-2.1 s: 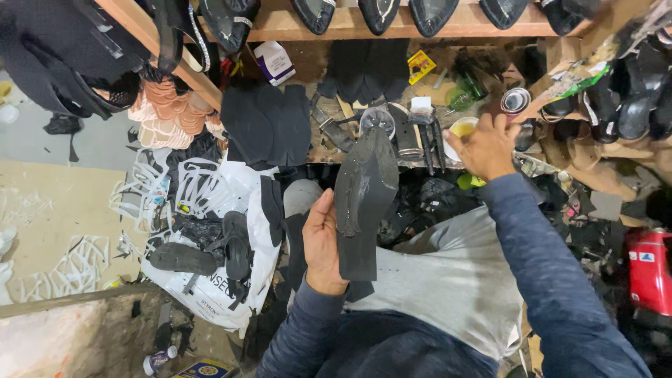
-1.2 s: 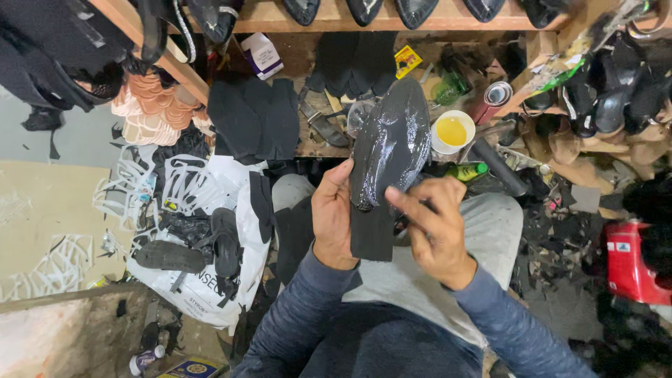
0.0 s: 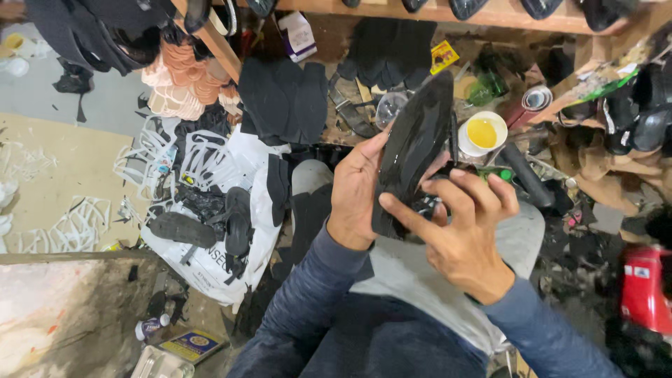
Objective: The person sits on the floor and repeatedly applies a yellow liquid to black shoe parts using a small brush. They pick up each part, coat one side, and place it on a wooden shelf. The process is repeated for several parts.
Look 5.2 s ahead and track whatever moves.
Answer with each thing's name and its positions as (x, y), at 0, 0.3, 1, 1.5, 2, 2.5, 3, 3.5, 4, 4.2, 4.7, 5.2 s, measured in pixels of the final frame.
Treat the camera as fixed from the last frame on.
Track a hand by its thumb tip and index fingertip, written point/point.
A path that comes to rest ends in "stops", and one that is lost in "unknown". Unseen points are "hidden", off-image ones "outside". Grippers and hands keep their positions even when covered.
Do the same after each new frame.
black pointed shoe sole: (413, 152) (410, 155) (395, 142) (395, 143) (395, 145) (388, 162) (390, 166) (391, 161) outside outside outside hidden
left hand: (382, 135)/(419, 121) (385, 140)/(417, 114) (363, 126)/(396, 107) (362, 129)/(393, 111) (357, 143)/(399, 125) (353, 154)/(391, 146) (355, 157)/(390, 146) (355, 145)/(386, 134) outside outside (439, 44)/(444, 2) (290, 219)/(288, 203)
right hand: (440, 203)/(391, 192) (442, 198)/(390, 183) (435, 221)/(384, 214) (419, 228)/(370, 229) (448, 187)/(392, 170) (442, 165)/(406, 151) (450, 163)/(399, 145) (445, 169)/(403, 156) (482, 220)/(492, 191) (488, 238)/(503, 210) (504, 242)/(519, 216) (406, 227)/(401, 194)

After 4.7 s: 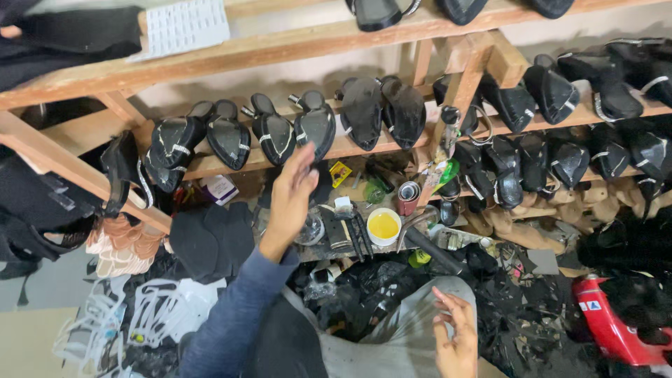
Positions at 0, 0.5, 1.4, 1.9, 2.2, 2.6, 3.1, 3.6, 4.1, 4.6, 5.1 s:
black pointed shoe sole: hidden (251, 366) (251, 366) (251, 366) (289, 363) (292, 328) (211, 315) (227, 311) (190, 323) (190, 327) (213, 315)
left hand: (313, 178)/(308, 151) (234, 356)/(230, 339) (213, 341)/(241, 309) (295, 340)/(312, 312) (311, 350)/(324, 341) (303, 339)/(307, 320) (254, 292)/(274, 259) (288, 277)/(307, 243) (288, 280)/(310, 244) (300, 290)/(307, 250) (278, 271)/(293, 240)
right hand: (437, 319)/(437, 290) (346, 330)/(333, 299) (282, 336)/(304, 286) (334, 291)/(349, 258) (391, 244)/(403, 212) (372, 241)/(393, 228) (380, 225)/(383, 231) (297, 374)/(289, 300) outside/(284, 329) outside/(286, 342) outside/(294, 334)

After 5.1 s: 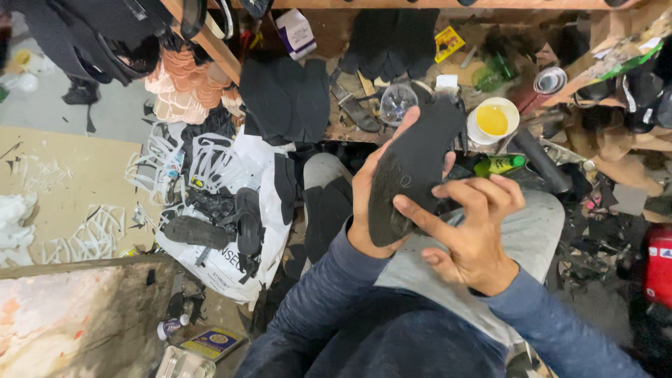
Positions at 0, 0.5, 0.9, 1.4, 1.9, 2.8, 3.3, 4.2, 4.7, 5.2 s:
black pointed shoe sole: (413, 170) (413, 180) (383, 165) (397, 194) (422, 195) (428, 195) (429, 177) (426, 157) (404, 155) (397, 153)
left hand: (389, 142)/(414, 108) (417, 187)/(436, 159) (370, 157)/(376, 116) (380, 176)/(404, 155) (400, 173)/(424, 144) (364, 158)/(441, 148) (342, 145)/(437, 121) (332, 133)/(426, 95) (337, 136)/(396, 97) (364, 143)/(388, 120)
right hand: (422, 263)/(401, 214) (452, 238)/(463, 164) (434, 215)/(481, 127) (468, 134)/(490, 127) (491, 183)/(453, 158) (428, 236)/(414, 172) (422, 253)/(416, 186) (408, 280)/(398, 212) (404, 288)/(385, 232) (459, 197)/(462, 157)

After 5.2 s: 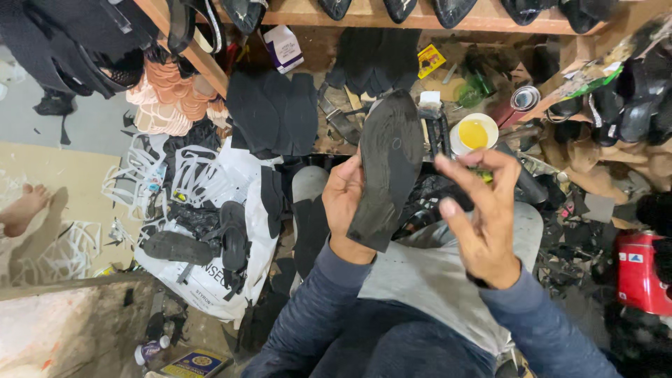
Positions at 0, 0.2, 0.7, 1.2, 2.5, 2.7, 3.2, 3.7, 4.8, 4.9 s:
black pointed shoe sole: (385, 168) (386, 176) (378, 176) (391, 170) (379, 126) (391, 134) (385, 134) (397, 165) outside outside
left hand: (352, 157)/(376, 136) (351, 168)/(373, 146) (347, 172)/(360, 135) (359, 167)/(376, 121) (347, 142)/(369, 100) (359, 148)/(390, 105) (359, 151)/(375, 102) (366, 177)/(386, 131) outside outside
right hand: (445, 210)/(447, 172) (476, 148)/(473, 121) (463, 137)/(471, 145) (436, 209)/(420, 189) (436, 226)/(418, 210) (435, 206)/(402, 173) (409, 237)/(360, 235) (456, 161)/(414, 129) (485, 204)/(488, 175) (483, 213)/(490, 183)

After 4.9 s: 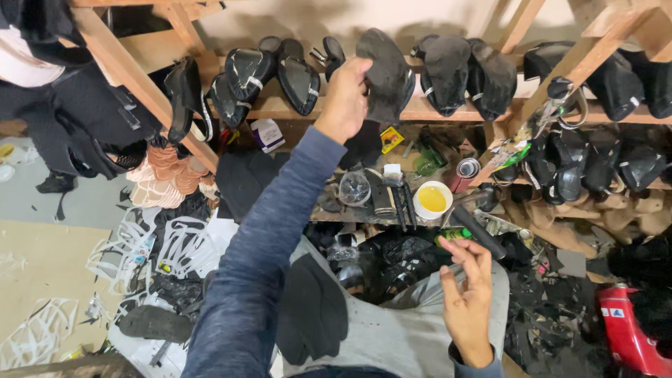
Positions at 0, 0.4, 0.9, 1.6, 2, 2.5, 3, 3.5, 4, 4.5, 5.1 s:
black pointed shoe sole: (322, 305) (322, 305) (322, 305) (324, 296) (314, 242) (286, 221) (333, 231) (331, 297) (343, 279) (364, 251) (369, 256)
left hand: (366, 56)/(377, 52) (384, 43)/(373, 35) (290, 252)/(289, 235) (321, 297)/(324, 294) (308, 254)/(322, 230) (281, 233)/(278, 210) (336, 260)/(336, 236) (309, 276)/(328, 260) (330, 262)/(341, 234) (347, 236)/(361, 208) (351, 241)/(372, 213)
right hand: (442, 271)/(443, 243) (457, 282)/(463, 251) (402, 282)/(395, 254) (366, 295)/(370, 252) (374, 326)/(400, 288) (332, 346)/(351, 274) (384, 256)/(432, 201) (424, 215)/(437, 202) (424, 211)/(425, 226) (352, 334)/(346, 270) (362, 335)/(347, 277)

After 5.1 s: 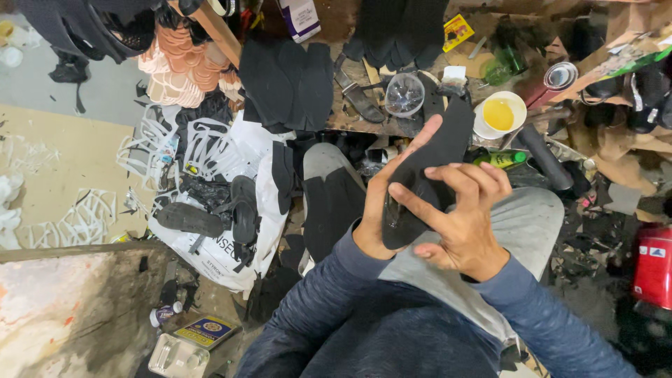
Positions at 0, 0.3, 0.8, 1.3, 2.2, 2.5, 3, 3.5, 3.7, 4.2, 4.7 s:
black pointed shoe sole: (426, 173) (422, 169) (406, 161) (400, 160) (381, 194) (365, 177) (399, 190) (435, 193) (429, 191) (432, 188) (427, 184)
left hand: (408, 154)/(437, 121) (411, 155)/(430, 117) (383, 137)/(410, 101) (377, 139)/(408, 104) (350, 146)/(413, 148) (345, 156)/(365, 126) (373, 168)/(393, 161) (408, 171)/(434, 143) (405, 170)/(431, 141) (363, 153)/(439, 145) (354, 146)/(436, 141)
right hand: (415, 259)/(398, 195) (405, 266)/(390, 211) (428, 279)/(395, 222) (428, 274)/(401, 224) (437, 207)/(498, 122) (451, 167)/(480, 112) (483, 115)/(505, 119) (455, 210)/(440, 147) (441, 217)/(436, 151) (421, 238)/(416, 173) (415, 256)/(408, 192)

